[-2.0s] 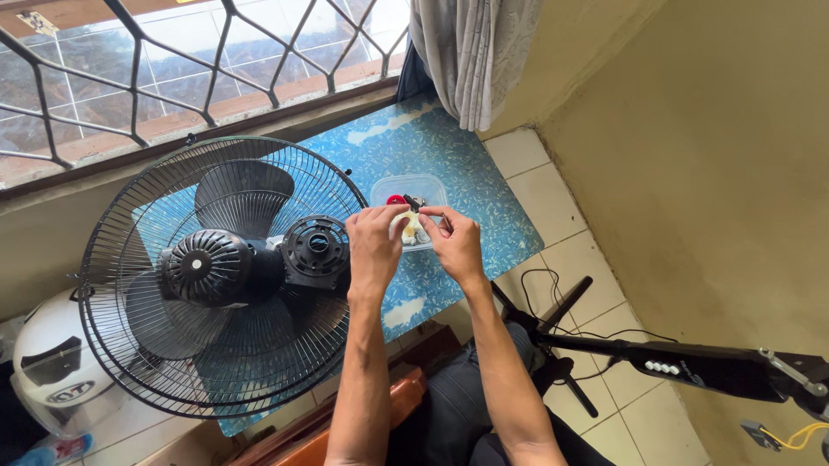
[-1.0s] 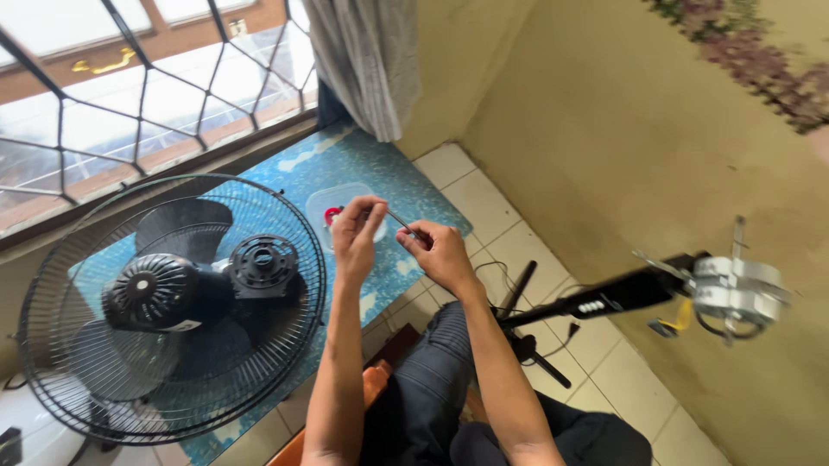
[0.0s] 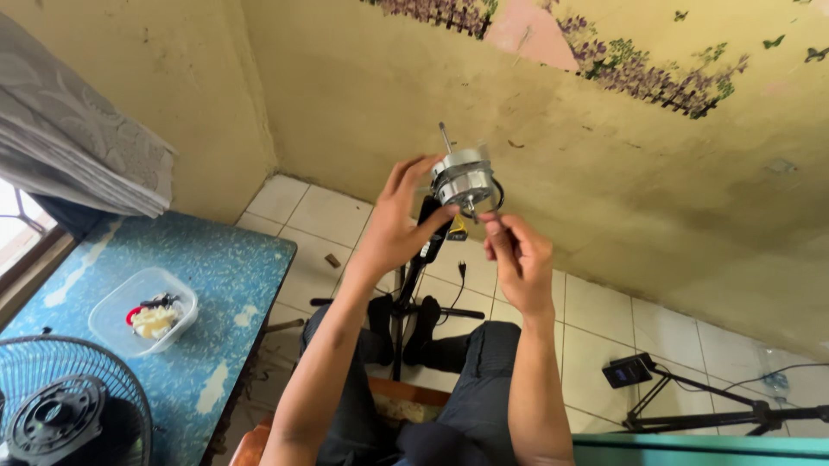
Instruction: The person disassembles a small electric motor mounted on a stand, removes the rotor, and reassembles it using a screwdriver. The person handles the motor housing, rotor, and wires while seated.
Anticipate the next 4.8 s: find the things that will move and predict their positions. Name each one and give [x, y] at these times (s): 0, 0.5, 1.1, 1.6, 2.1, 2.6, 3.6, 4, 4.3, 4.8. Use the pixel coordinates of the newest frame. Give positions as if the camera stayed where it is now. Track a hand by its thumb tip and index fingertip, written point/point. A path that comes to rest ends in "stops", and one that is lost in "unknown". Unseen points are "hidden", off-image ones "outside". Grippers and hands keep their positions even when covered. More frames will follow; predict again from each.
red-handled screwdriver: [499, 236] [498, 190] [493, 206] [506, 203] [515, 218] [537, 232] [559, 243] [525, 243] [478, 241] [365, 249]
round silver motor end cover: [466, 186] [456, 171] [468, 174] [476, 184] [484, 196] [510, 213] [538, 221] [495, 235] [427, 234] [309, 261]
copper-wound stator with wires: [462, 173] [456, 156] [463, 161] [467, 172] [471, 176] [467, 172] [469, 185] stops
silver motor housing with rotor shaft: [460, 160] [455, 145] [456, 150] [455, 162] [457, 163] [455, 159] [460, 170] stops
left hand: [453, 210]/[436, 158] [465, 178]/[458, 132] [483, 178]/[457, 135] [464, 168]/[455, 154] [462, 163]/[455, 149] [457, 160]/[451, 145] [462, 183]/[437, 152] [494, 237]/[487, 195] [422, 233]/[409, 207] [282, 251]/[277, 241]
right hand: [490, 224]/[482, 220] [484, 178]/[483, 165] [446, 208]/[492, 159] [452, 206]/[491, 167] [462, 218]/[502, 180] [485, 229]/[525, 194] [522, 241]/[550, 200] [538, 242]/[504, 251] [475, 229]/[446, 232] [347, 250]/[334, 250]

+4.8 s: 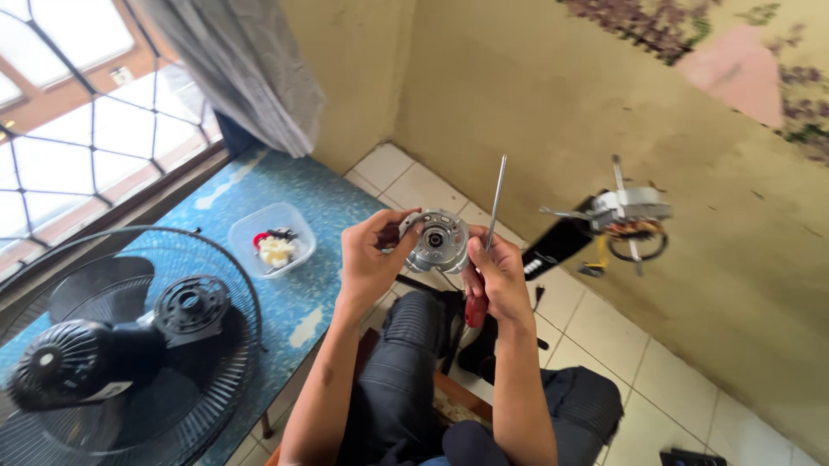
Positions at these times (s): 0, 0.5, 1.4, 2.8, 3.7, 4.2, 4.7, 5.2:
red-handled screwdriver: [488, 246] [407, 225] [384, 228] [338, 237] [306, 237] [322, 253] stops
round silver motor end cover: [435, 241] [376, 225] [354, 221] [335, 226] stops
left hand: [419, 224]/[416, 213] [359, 220]/[354, 204] [344, 219]/[335, 205] [336, 267]/[336, 253] [323, 248]/[317, 235] [469, 267]/[473, 217] [538, 259]/[569, 217] [596, 267]/[613, 243]
right hand: [474, 242]/[456, 237] [413, 214]/[395, 218] [385, 212]/[377, 227] [338, 243]/[340, 224] [323, 250]/[319, 230] [475, 244]/[467, 205] [572, 303]/[551, 242] [608, 290]/[608, 259]

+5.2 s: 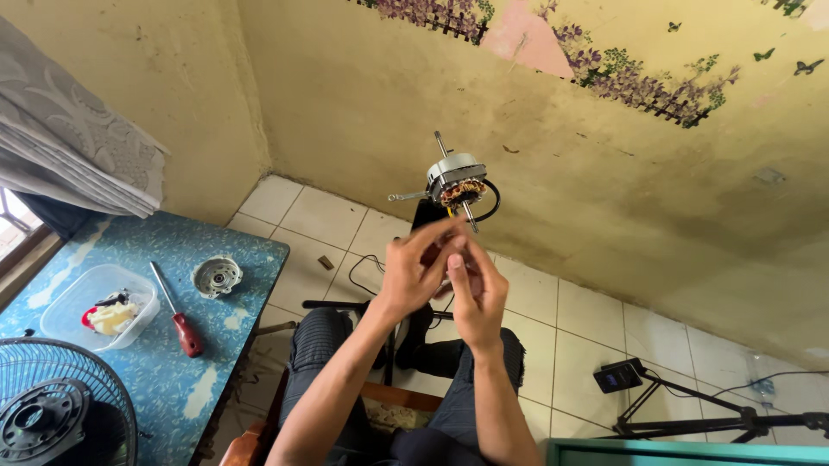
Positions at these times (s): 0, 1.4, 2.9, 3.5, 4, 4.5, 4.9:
copper-wound stator with wires: [460, 186] [463, 187] [468, 218] [489, 241] [511, 250] [535, 256] [527, 252]
left hand: [450, 242]/[457, 215] [434, 185]/[437, 159] [428, 179]/[431, 157] [443, 229]/[439, 204] [464, 258]/[459, 245] [461, 256]/[444, 233] [457, 259]/[441, 232]
right hand: [463, 259]/[462, 231] [439, 202]/[479, 176] [445, 233]/[487, 213] [475, 263]/[504, 226] [510, 269]/[524, 241] [551, 272]/[534, 247] [528, 272]/[533, 250]

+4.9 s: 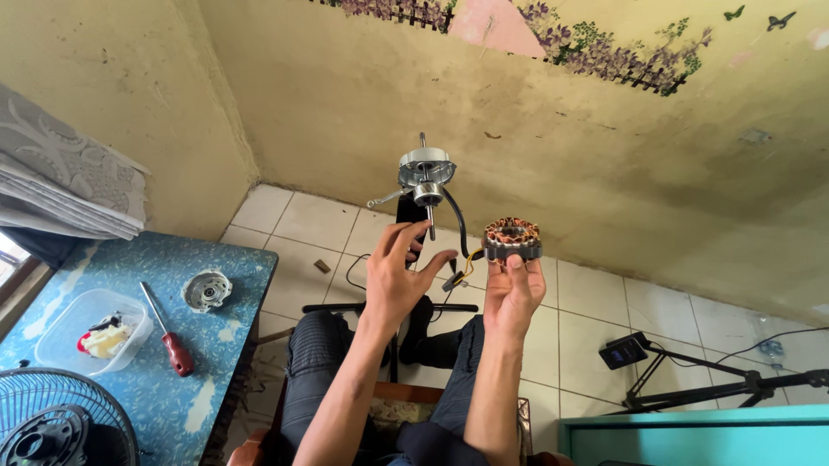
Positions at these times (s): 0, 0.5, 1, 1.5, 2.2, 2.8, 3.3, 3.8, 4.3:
copper-wound stator with wires: [512, 239] [495, 239] [489, 240] [485, 240] [466, 249] [436, 267] [410, 266] [393, 277] [404, 279]
left hand: [443, 251]/[425, 225] [376, 212]/[372, 205] [367, 200]/[363, 190] [374, 210]/[372, 193] [443, 266]/[434, 235] [430, 260]/[432, 256] [385, 248]/[404, 250] [388, 268]/[393, 242] [400, 278]/[380, 230]
right hand: [515, 259]/[519, 237] [493, 258]/[508, 242] [489, 260]/[504, 241] [484, 259]/[500, 240] [460, 278]/[487, 233] [427, 300]/[458, 240] [422, 301]/[439, 256] [434, 218]/[469, 169] [419, 207]/[442, 163]

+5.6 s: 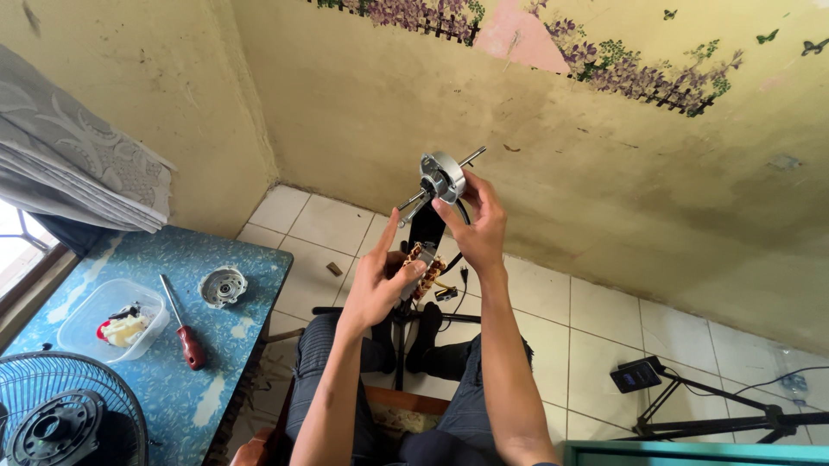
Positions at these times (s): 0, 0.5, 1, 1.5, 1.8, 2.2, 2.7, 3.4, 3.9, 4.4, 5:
copper-wound stator with wires: [420, 271] [418, 264] [413, 274] [422, 276] [424, 274] [426, 273] [433, 274] [412, 261] [405, 261] stops
left hand: [419, 267]/[390, 208] [418, 259]/[389, 202] [412, 268]/[380, 208] [408, 266]/[411, 233] [407, 260]/[418, 237] [399, 253]/[419, 242] [405, 260]/[427, 272] [378, 257]/[399, 247] [366, 247]/[417, 249] stops
right hand: [437, 201]/[458, 171] [437, 198]/[455, 177] [436, 212]/[463, 178] [426, 308]/[448, 250] [415, 304]/[446, 247] [415, 304]/[448, 251] [426, 303]/[461, 256] [444, 281]/[471, 254] [457, 278]/[461, 274] [456, 291]/[458, 287] [447, 280]/[454, 270]

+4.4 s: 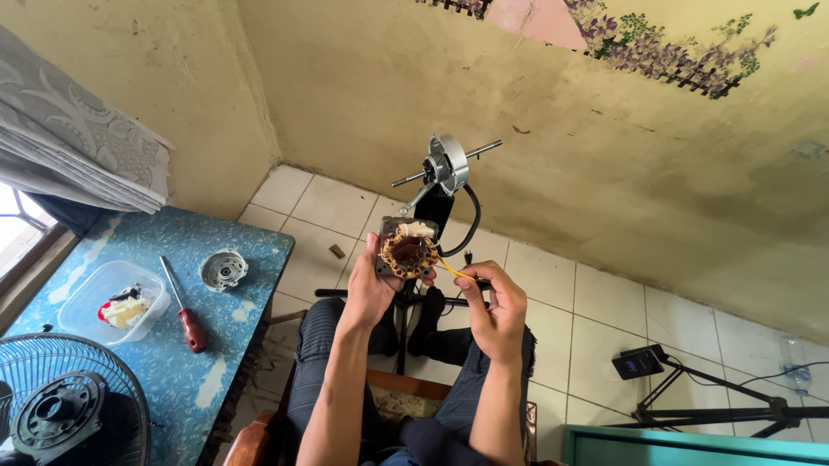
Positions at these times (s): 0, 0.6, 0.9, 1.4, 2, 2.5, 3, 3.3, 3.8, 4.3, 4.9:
copper-wound stator with wires: [408, 250] [406, 251] [410, 247] [426, 249] [436, 259] [444, 265] [451, 265] [451, 272] [469, 266] [464, 241] [457, 226]
left hand: [368, 236]/[410, 237] [366, 234]/[414, 236] [369, 237]/[417, 236] [400, 251]/[419, 239] [434, 278]/[426, 237] [438, 283]/[434, 239] [435, 281]/[440, 242] [448, 308]/[439, 237] [455, 318]/[441, 227] [458, 278]/[444, 209] [450, 255]/[437, 199]
right hand: [460, 280]/[462, 276] [451, 269]/[458, 258] [453, 270]/[469, 247] [422, 297]/[455, 244] [417, 304]/[450, 243] [429, 296]/[461, 243] [443, 292]/[472, 242] [479, 284]/[466, 244] [514, 264]/[474, 244] [507, 245]/[469, 239] [495, 238]/[459, 237]

